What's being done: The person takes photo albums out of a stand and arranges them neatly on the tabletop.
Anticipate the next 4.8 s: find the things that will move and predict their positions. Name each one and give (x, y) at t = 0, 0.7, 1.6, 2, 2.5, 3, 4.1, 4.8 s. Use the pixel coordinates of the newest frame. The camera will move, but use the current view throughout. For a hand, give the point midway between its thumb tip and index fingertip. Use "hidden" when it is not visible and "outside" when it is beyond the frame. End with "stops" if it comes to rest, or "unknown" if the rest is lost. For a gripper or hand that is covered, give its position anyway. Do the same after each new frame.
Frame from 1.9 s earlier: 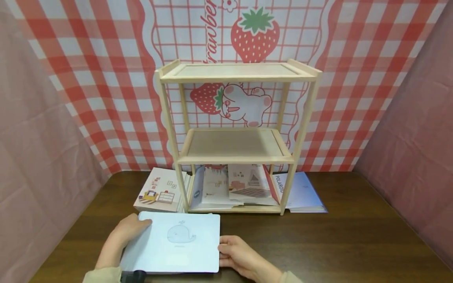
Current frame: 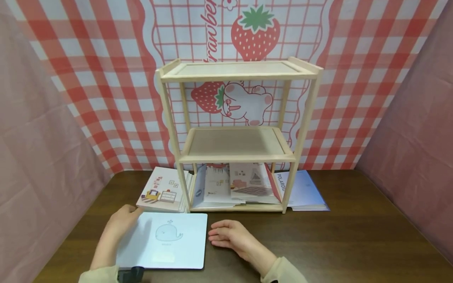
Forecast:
white photo album with red spine: (252, 182) (252, 182) (252, 182) (252, 182) (251, 182) (250, 184) (247, 192) (246, 195)
left hand: (144, 209) (175, 214) (208, 207) (224, 197) (237, 192) (238, 192) (233, 199) (230, 200)
right hand: (218, 227) (236, 205) (256, 192) (266, 189) (271, 190) (270, 196) (270, 202) (271, 206)

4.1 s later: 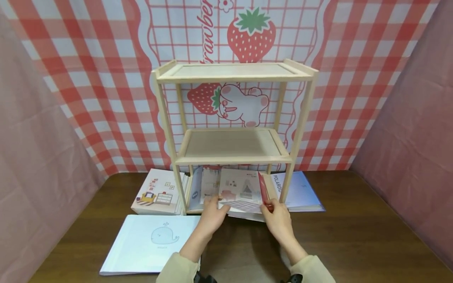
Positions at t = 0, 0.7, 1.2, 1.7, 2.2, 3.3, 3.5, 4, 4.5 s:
white photo album with red spine: (243, 193) (243, 196) (244, 198) (243, 201) (243, 204) (241, 211) (240, 212) (239, 217) (239, 224)
left hand: (230, 200) (227, 201) (226, 203) (226, 206) (227, 207) (226, 206) stops
right hand: (267, 203) (267, 207) (267, 212) (265, 219) (263, 218) (264, 212) (264, 213) (261, 213) (261, 215)

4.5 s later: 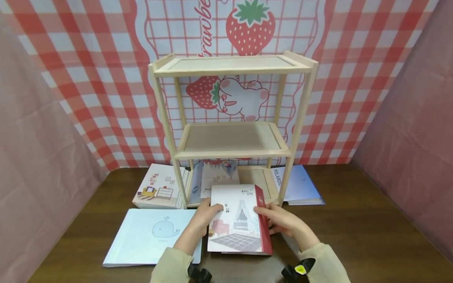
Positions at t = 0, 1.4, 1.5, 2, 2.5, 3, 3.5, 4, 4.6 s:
white photo album with red spine: (239, 218) (232, 239) stops
left hand: (224, 203) (214, 212) (214, 213) (213, 214) (217, 214) (211, 217) (215, 219) (210, 208) (210, 187)
right hand: (261, 209) (257, 220) (257, 221) (256, 222) (256, 221) (256, 221) (256, 221) (258, 208) (254, 190)

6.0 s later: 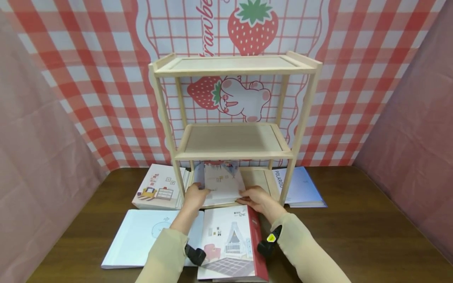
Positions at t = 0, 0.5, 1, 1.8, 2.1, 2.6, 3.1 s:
white photo album with blue-gray spine: (219, 183) (222, 184) (224, 185) (231, 192) (233, 197) (239, 207) (244, 215)
left hand: (209, 186) (209, 188) (206, 189) (214, 197) (216, 197) (221, 204) (227, 210)
right hand: (243, 192) (248, 188) (250, 190) (259, 198) (261, 206) (265, 210) (266, 211)

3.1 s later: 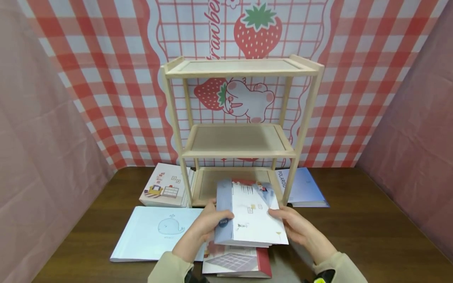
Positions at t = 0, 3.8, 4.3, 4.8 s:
white photo album with blue-gray spine: (248, 212) (294, 235) (299, 236) (302, 239)
left hand: (231, 208) (266, 231) (273, 237) (278, 245)

